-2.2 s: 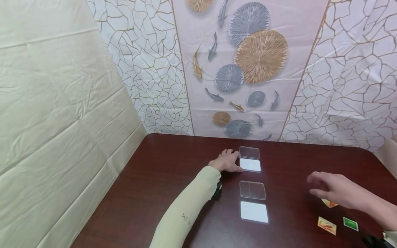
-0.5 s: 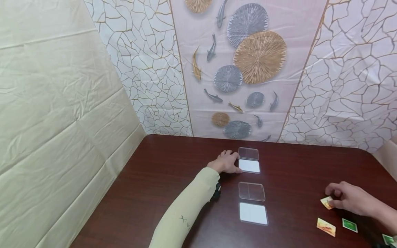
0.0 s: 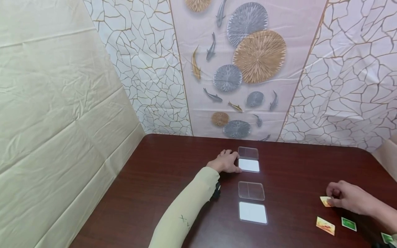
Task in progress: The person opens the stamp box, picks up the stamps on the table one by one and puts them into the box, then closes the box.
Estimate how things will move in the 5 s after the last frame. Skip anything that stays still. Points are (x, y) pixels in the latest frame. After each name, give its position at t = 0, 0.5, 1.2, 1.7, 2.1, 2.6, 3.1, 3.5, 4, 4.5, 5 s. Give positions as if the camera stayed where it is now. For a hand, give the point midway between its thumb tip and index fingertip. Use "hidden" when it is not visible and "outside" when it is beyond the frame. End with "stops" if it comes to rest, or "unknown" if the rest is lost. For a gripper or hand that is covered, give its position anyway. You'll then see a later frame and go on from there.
yellow-orange stamp: (327, 201) (328, 202) (326, 201) (320, 198) (311, 190) (303, 183) (295, 180) (288, 178) (280, 175) (273, 173) (269, 171)
right hand: (329, 198) (330, 198) (327, 198) (322, 195) (314, 190) (306, 184) (298, 180) (291, 178) (285, 175) (278, 172) (273, 170)

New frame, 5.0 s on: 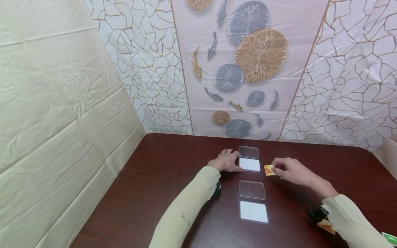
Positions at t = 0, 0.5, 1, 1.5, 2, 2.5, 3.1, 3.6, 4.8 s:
yellow-orange stamp: (270, 170) (263, 168) (256, 166) (252, 164) (248, 164) (247, 164) stops
right hand: (274, 169) (267, 167) (261, 165) (257, 163) (253, 163) (252, 163) (251, 164) (251, 164) (265, 166)

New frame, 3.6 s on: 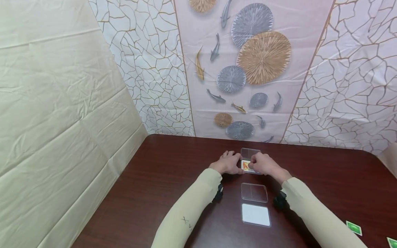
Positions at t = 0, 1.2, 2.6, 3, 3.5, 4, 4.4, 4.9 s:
right hand: (254, 166) (267, 168) (287, 182) (296, 189) (307, 200) (317, 212) (322, 219) (326, 224)

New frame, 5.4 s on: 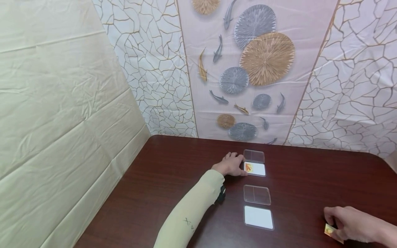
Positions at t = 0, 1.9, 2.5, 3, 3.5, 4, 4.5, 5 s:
yellow-orange stamp: (334, 234) (326, 225) (315, 214) (302, 204) (291, 196) (284, 189) (280, 186) (275, 180)
right hand: (332, 229) (325, 222) (316, 212) (304, 203) (293, 194) (285, 188) (282, 185) (276, 178)

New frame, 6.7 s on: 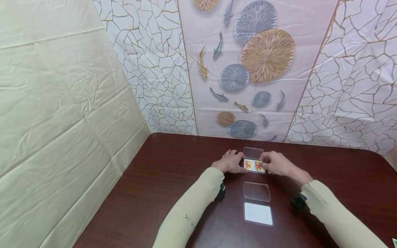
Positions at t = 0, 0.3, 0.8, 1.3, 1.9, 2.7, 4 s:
right hand: (263, 164) (262, 163) (264, 163) (264, 163) (264, 163) (273, 166) (295, 177)

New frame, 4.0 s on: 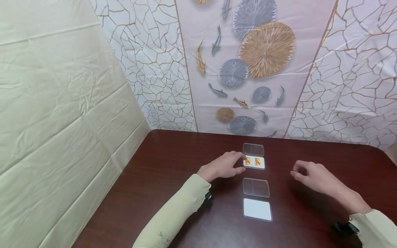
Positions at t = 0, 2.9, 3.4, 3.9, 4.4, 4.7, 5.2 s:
green stamp: hidden hidden hidden hidden (327, 208) (317, 205) (300, 200)
left hand: (248, 164) (251, 206) stops

